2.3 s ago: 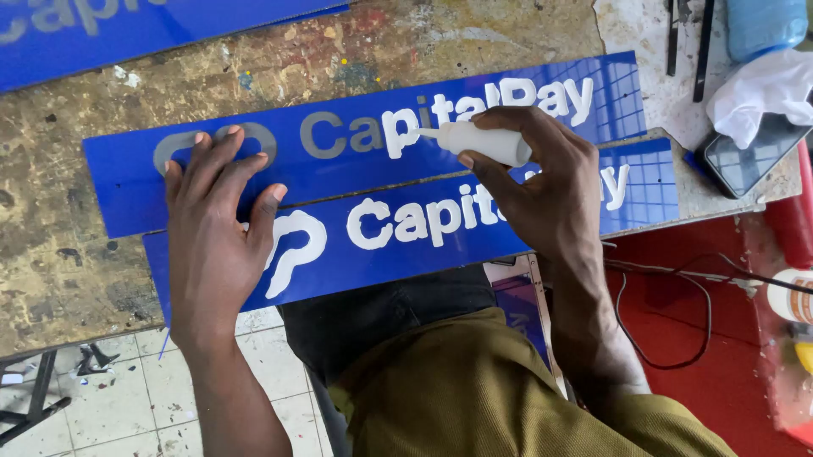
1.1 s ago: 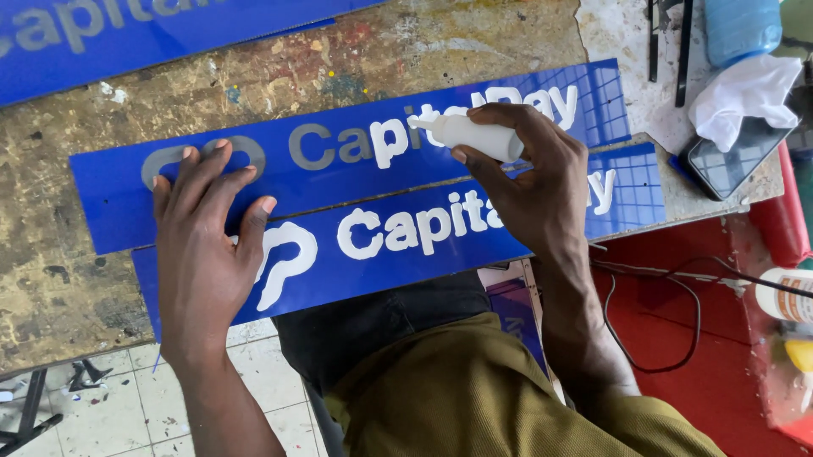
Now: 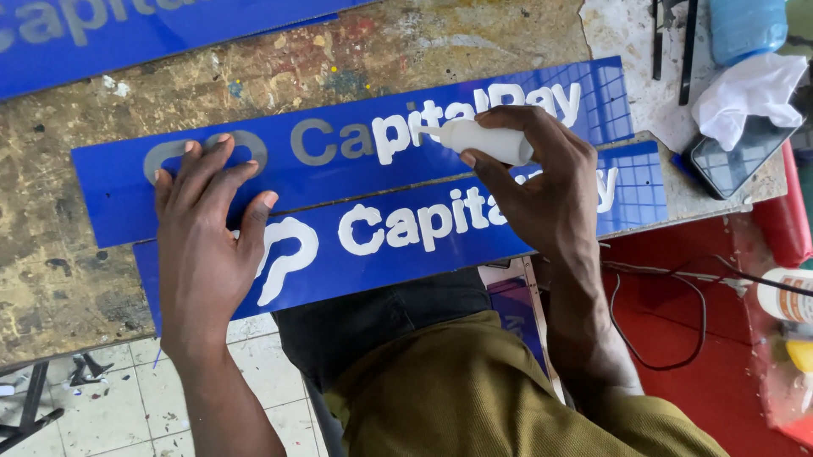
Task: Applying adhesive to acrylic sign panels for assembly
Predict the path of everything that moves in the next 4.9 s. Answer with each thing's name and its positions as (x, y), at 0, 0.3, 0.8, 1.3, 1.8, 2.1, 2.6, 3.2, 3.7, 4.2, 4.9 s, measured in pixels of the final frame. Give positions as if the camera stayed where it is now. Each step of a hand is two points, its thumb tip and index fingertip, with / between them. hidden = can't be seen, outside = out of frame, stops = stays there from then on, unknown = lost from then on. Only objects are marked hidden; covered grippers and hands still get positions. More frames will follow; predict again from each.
small white squeeze bottle with nozzle: (484, 141) (485, 152) (492, 148) (478, 123) (478, 120) (475, 119) (487, 115) (428, 142) (425, 143) (427, 143) (426, 152)
right hand: (464, 155)/(484, 123) (466, 165)/(484, 134) (471, 159)/(490, 129) (454, 139)/(477, 105) (454, 133)/(477, 103) (452, 134)/(472, 103) (467, 129)/(489, 98) (413, 158)/(427, 124) (410, 160)/(423, 125) (411, 161)/(424, 127) (412, 168)/(423, 134)

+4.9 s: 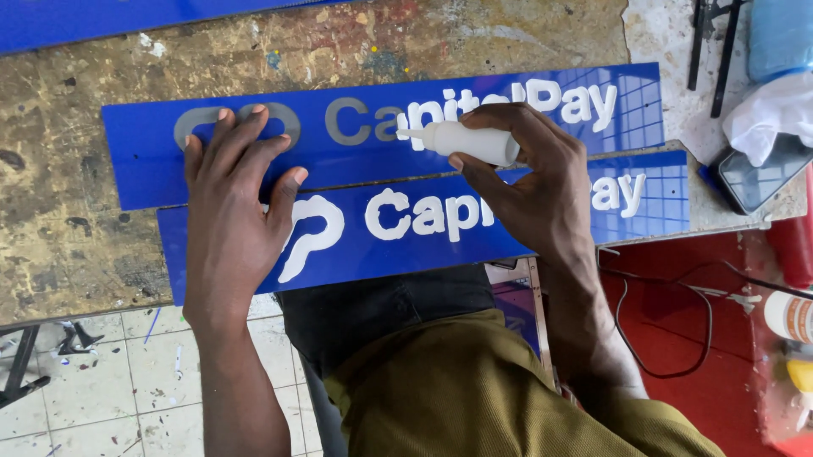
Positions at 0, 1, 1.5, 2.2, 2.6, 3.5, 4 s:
small white squeeze bottle with nozzle: (469, 142) (458, 147) (445, 136) (449, 134) (451, 140) (466, 140) (466, 138)
right hand: (453, 157)/(468, 123) (441, 162)/(453, 130) (431, 153)/(442, 121) (433, 151)/(446, 119) (436, 159)/(446, 124) (451, 155)/(465, 122) (450, 152)/(464, 119)

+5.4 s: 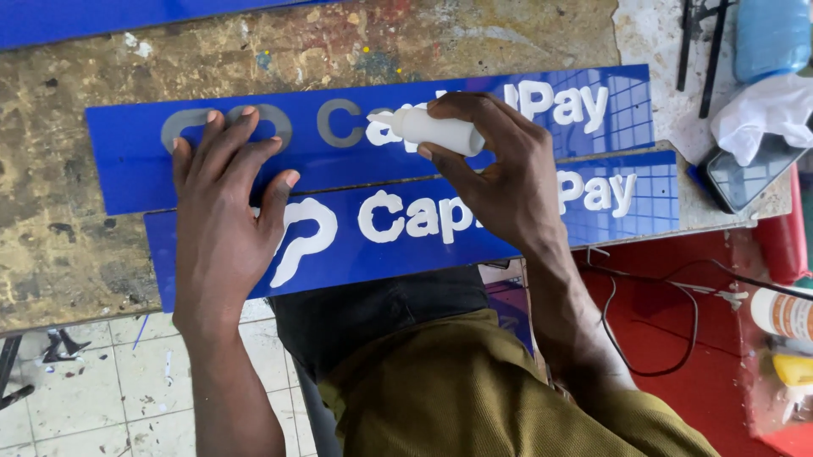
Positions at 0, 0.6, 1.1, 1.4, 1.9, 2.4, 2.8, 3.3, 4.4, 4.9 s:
small white squeeze bottle with nozzle: (436, 131) (459, 129) (462, 134) (456, 128) (440, 131) (425, 142) (418, 145) (415, 154) (397, 149) (403, 149)
right hand: (420, 148)/(432, 112) (441, 145)/(459, 112) (444, 150)/(461, 117) (438, 145)/(457, 113) (422, 149)/(440, 110) (410, 158)/(423, 124) (404, 163)/(414, 126) (400, 173)/(410, 138) (382, 168)/(390, 131) (390, 170)/(395, 132)

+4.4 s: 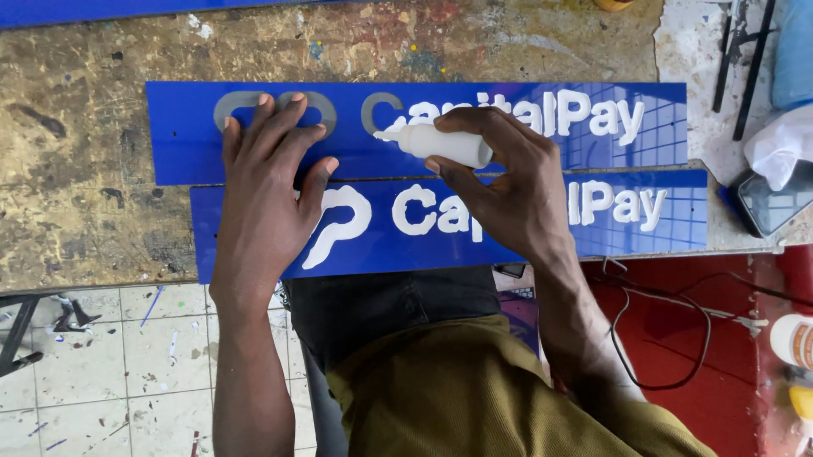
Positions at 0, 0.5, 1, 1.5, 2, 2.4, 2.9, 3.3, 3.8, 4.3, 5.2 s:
small white squeeze bottle with nozzle: (443, 145) (451, 144) (444, 141) (448, 138) (428, 122) (437, 132) (432, 126) (448, 115) (431, 124) (462, 119) (467, 124)
right hand: (427, 162)/(439, 127) (435, 164)/(445, 128) (430, 160)/(437, 124) (433, 156)/(440, 122) (413, 136)/(422, 108) (423, 149)/(428, 116) (419, 144)/(425, 112) (430, 130)/(446, 100) (414, 141)/(425, 107) (445, 133)/(459, 107) (448, 139)/(464, 109)

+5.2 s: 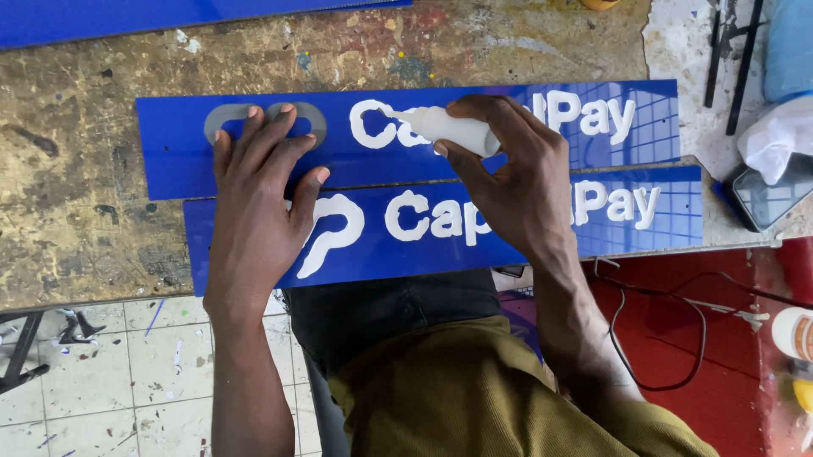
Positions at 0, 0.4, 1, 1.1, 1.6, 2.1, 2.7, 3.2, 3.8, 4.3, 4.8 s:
small white squeeze bottle with nozzle: (453, 129) (432, 115) (449, 125) (445, 121) (441, 115) (423, 123) (427, 123) (454, 119) (393, 147) (357, 163) (331, 171)
left hand: (320, 170)/(317, 140) (321, 171)/(316, 141) (321, 169)/(316, 140) (321, 170)/(316, 141) (321, 170)/(315, 141) (320, 170)/(314, 141) (321, 170)/(315, 140) (321, 168)/(316, 139) (160, 182)/(147, 149) (177, 189)/(159, 157) (182, 190)/(169, 163)
right hand: (435, 145)/(450, 115) (413, 130)/(427, 101) (433, 140)/(445, 112) (429, 135)/(440, 105) (426, 129)/(438, 101) (408, 140)/(418, 102) (413, 139)/(423, 106) (443, 137)/(463, 102) (382, 163)/(398, 134) (347, 176)/(355, 147) (320, 185)/(326, 155)

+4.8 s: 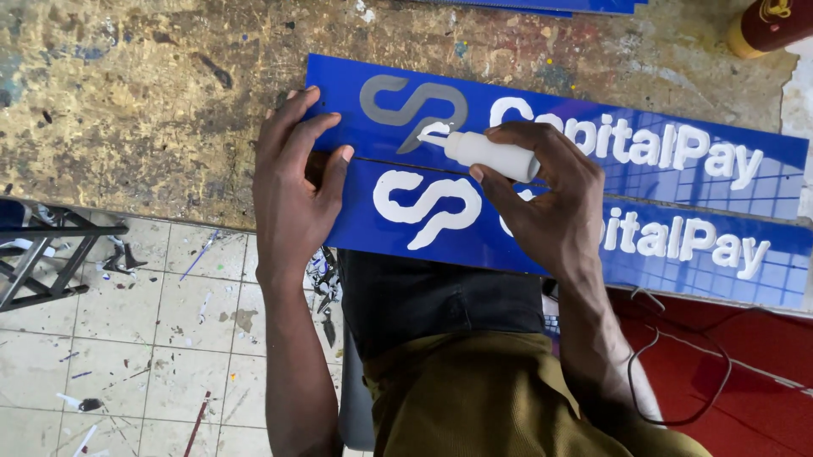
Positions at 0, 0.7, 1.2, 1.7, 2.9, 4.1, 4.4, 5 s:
small white squeeze bottle with nozzle: (489, 155) (484, 162) (480, 161) (486, 151) (515, 150) (512, 149) (533, 139) (533, 138)
right hand: (473, 166)/(490, 139) (470, 174)/(487, 147) (464, 172)/(478, 146) (470, 163)/(486, 138) (501, 163)/(518, 139) (497, 162)/(514, 138) (518, 151)/(535, 125) (515, 152)/(533, 123)

